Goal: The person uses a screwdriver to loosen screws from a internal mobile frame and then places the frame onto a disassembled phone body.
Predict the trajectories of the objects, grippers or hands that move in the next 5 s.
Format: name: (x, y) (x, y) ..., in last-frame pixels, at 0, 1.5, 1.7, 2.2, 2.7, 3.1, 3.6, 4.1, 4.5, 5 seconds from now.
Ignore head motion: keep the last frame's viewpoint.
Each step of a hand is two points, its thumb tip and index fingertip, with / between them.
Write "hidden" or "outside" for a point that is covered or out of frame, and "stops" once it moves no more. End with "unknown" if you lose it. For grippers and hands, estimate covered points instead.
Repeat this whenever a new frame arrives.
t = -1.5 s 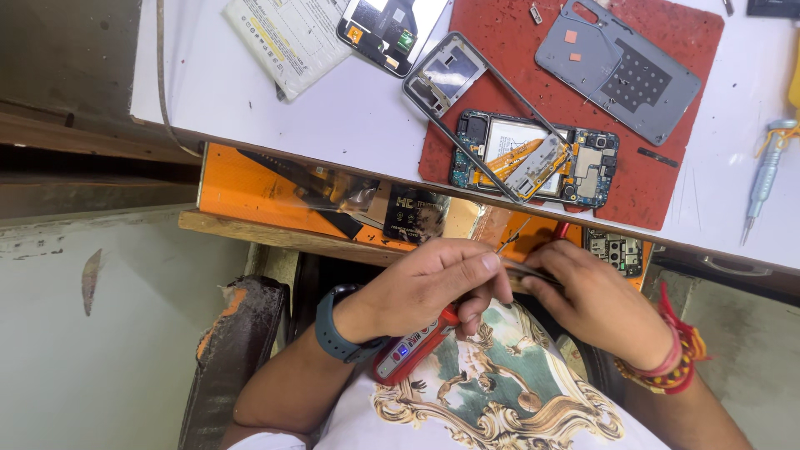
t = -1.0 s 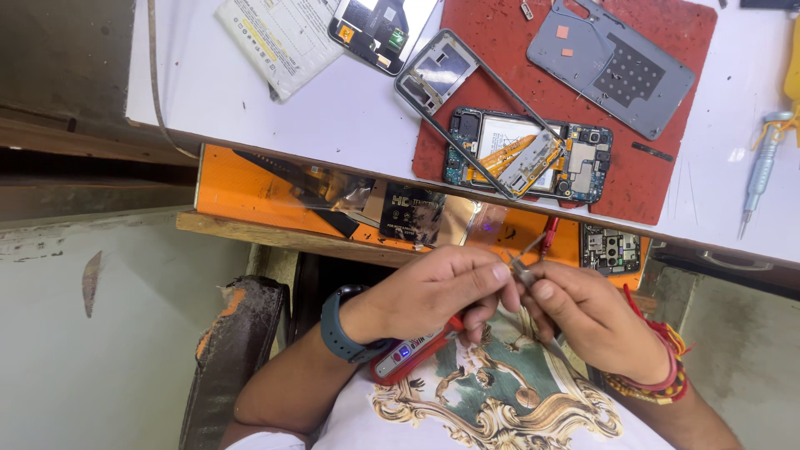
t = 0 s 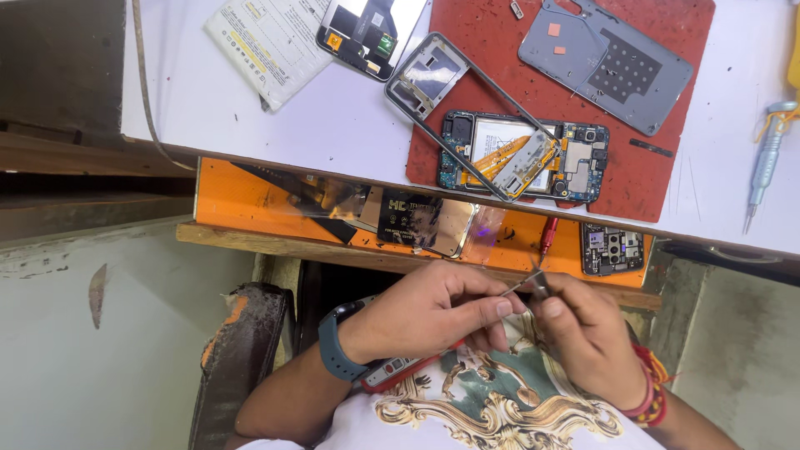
red electric screwdriver tool: (400, 368) (402, 378) (400, 379) (403, 379) (396, 369) (481, 310) (569, 190) (558, 198) (511, 290) (516, 334)
gray phone mid-frame: (472, 116) (472, 116) (472, 116) (472, 116) (472, 116) (472, 116) (472, 116) (464, 122) (405, 166) (441, 165)
metal tweezers: (538, 286) (527, 294) (532, 289) (546, 289) (544, 261) (525, 263) (490, 266) stops
left hand: (505, 307)/(520, 318) (512, 309)/(511, 330) (510, 310)/(515, 327) (512, 312)/(509, 329) (487, 289)/(504, 296) (491, 227)/(519, 218) (447, 217)/(468, 190) (416, 206)/(443, 161) (357, 182)/(440, 117) (374, 148)/(489, 140)
right hand: (547, 303)/(526, 295) (541, 304)/(531, 304) (548, 300)/(537, 296) (566, 293)/(556, 302) (554, 272)/(561, 250) (511, 318)/(505, 262) (520, 215)/(567, 167) (504, 227)/(544, 177) (484, 321)/(487, 260) (525, 355)/(500, 302)

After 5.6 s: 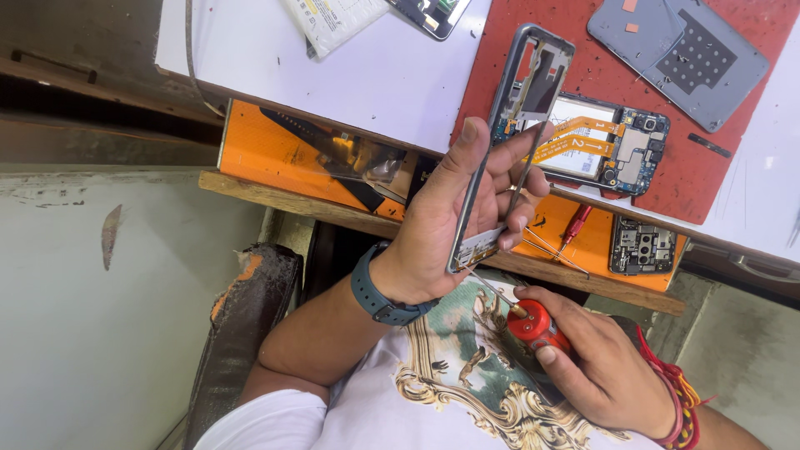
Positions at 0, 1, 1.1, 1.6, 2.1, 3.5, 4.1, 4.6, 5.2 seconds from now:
red electric screwdriver tool: (539, 329) (534, 326) (534, 326) (531, 324) (528, 326) (540, 317) (543, 314) stops
gray phone mid-frame: (510, 148) (466, 141) (462, 144) (446, 147) (438, 144) (415, 140) (410, 140) (406, 135) (399, 135)
left hand: (454, 122)/(557, 135) (394, 144)/(507, 95) (390, 150)/(501, 95) (371, 173)/(473, 96) (363, 180)/(467, 93) (323, 159)/(470, 97) (320, 158)/(471, 104) (316, 162)/(468, 108) (311, 171)/(454, 95)
right hand: (544, 350)/(528, 292) (539, 348)/(525, 289) (538, 348)/(526, 289) (535, 347)/(521, 287) (533, 349)/(520, 289) (543, 337)/(532, 281) (546, 332)/(537, 277) (548, 333)/(536, 278) (554, 327)/(544, 275)

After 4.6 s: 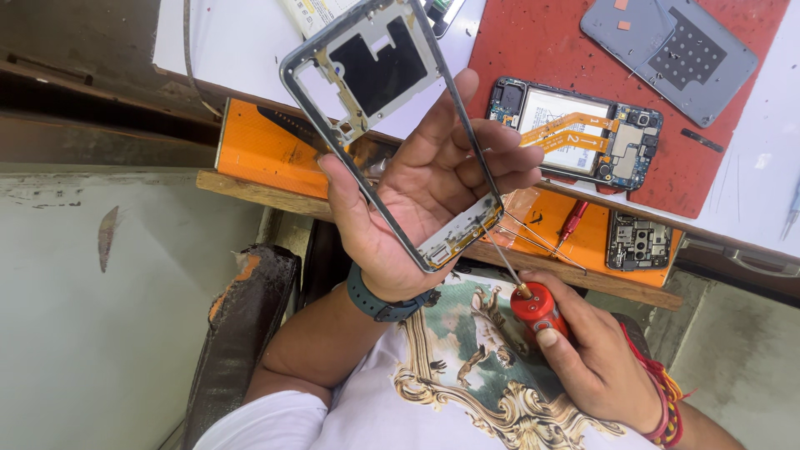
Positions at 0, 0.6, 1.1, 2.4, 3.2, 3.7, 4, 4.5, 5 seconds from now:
red electric screwdriver tool: (540, 312) (545, 310) hidden (551, 298) (582, 259) (599, 219) (617, 244) (585, 280) (587, 281)
gray phone mid-frame: (400, 135) (393, 135) (375, 138) (414, 165) (451, 183) (467, 247) (443, 233) (443, 235) (435, 239)
left hand: (311, 162)/(461, 106) (305, 172)/(447, 94) (287, 189)/(423, 97) (324, 191)/(426, 94) (404, 239)/(495, 145) (470, 176)/(564, 152) (433, 196)/(539, 128) (427, 193)/(538, 138) (427, 204)/(515, 145)

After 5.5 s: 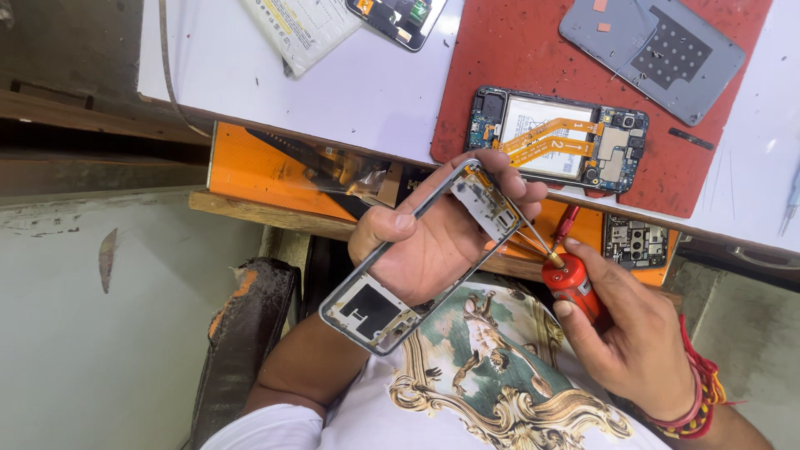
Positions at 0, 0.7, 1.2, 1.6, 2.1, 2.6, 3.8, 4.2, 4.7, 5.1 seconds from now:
gray phone mid-frame: (421, 256) (421, 257) (420, 258) (414, 255) (409, 252) (410, 251) (418, 265) (419, 268) (420, 272) (423, 274)
left hand: (407, 223)/(494, 167) (408, 222)/(487, 146) (409, 220)/(500, 166) (403, 218)/(494, 163) (398, 217)/(491, 160) (395, 218)/(491, 158) (409, 232)/(508, 180) (410, 235)/(507, 189) (414, 239)/(509, 195) (417, 241)/(514, 200)
right hand: (560, 304)/(572, 242) (566, 312)/(569, 252) (562, 310)/(565, 257) (563, 308)/(564, 258) (563, 311)/(564, 259) (564, 315)/(565, 265) (559, 311)/(563, 258) stops

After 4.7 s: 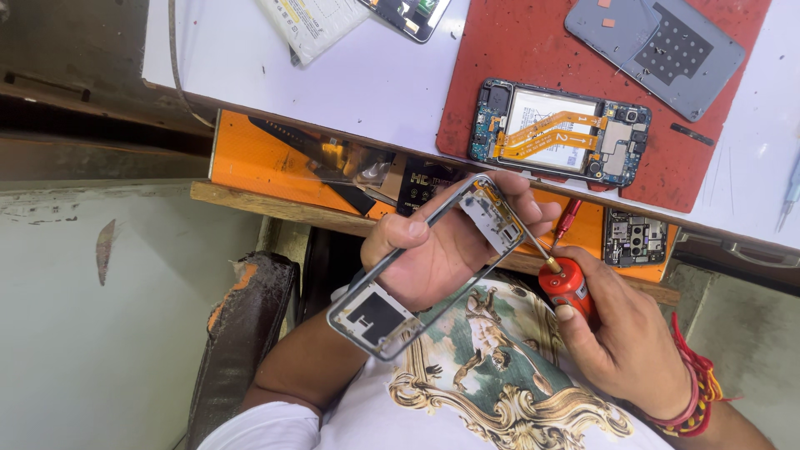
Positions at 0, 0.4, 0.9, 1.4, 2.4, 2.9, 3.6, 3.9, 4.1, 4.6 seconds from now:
red electric screwdriver tool: (566, 289) (566, 289) (569, 288) (599, 283) (579, 285) (549, 277) (544, 276) (528, 274) (514, 277) (499, 278)
gray phone mid-frame: (426, 266) (429, 269) (431, 268) (447, 235) (395, 96) (362, 204) stops
metal tweezers: hidden hidden hidden hidden (533, 210) (533, 210) (533, 210) (533, 210) (533, 210) (553, 220)
left hand: (419, 233)/(513, 191) (422, 236)/(519, 195) (426, 239)/(522, 189) (445, 198)/(474, 96) (370, 53)/outside (443, 122)/(450, 70) (433, 52)/(472, 9) (489, 153)/(514, 122) (503, 177)/(539, 170) (492, 190)/(523, 195)
right hand: (562, 306)/(565, 253) (561, 305)/(564, 251) (562, 305)/(566, 251) (579, 300)/(586, 243) (557, 303)/(564, 244) (540, 299)/(538, 234) (530, 301)/(534, 234) (516, 307)/(523, 228) (501, 312)/(507, 233) (492, 302)/(496, 224)

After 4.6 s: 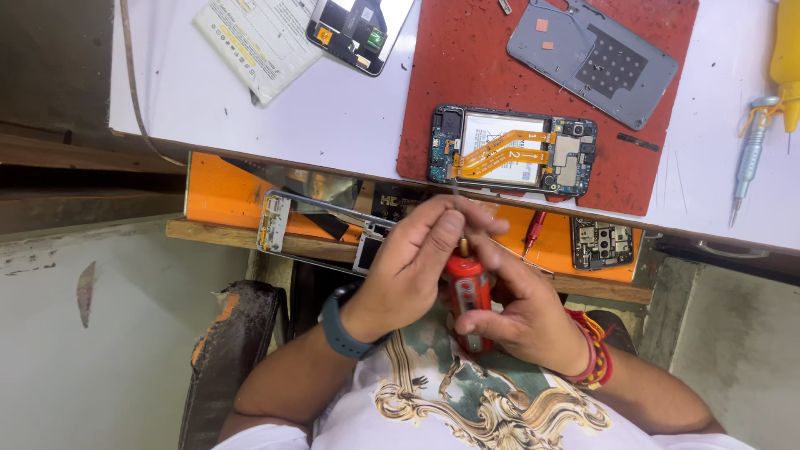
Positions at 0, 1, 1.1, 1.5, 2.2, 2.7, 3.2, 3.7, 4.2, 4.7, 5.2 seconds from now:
red electric screwdriver tool: (469, 295) (379, 350) (380, 351) (383, 365) (378, 373) (379, 375) (380, 376) (382, 378) (375, 376) (387, 353) (388, 354)
metal tweezers: (499, 242) (537, 256) (542, 261) (498, 264) (503, 275) (506, 281) (497, 290) (524, 284) (522, 271) (519, 257) (537, 248)
left hand: (450, 213)/(483, 215) (441, 269)/(467, 275) (445, 275)/(472, 281) (462, 294)/(488, 296) (464, 305)/(479, 318) (472, 305)/(489, 315) (470, 310)/(487, 312) (478, 316)/(497, 318) (470, 314)/(487, 316) (479, 281)/(485, 249) (484, 286)/(493, 254)
right hand: (466, 318)/(465, 242) (523, 264)/(522, 234) (528, 270)/(524, 238) (506, 282)/(498, 270) (699, 244)/(685, 260) (519, 284)/(509, 276) (506, 301)/(489, 304) (521, 294)/(507, 301) (579, 251)/(576, 233) (512, 263)/(515, 248) (496, 270)/(539, 256)

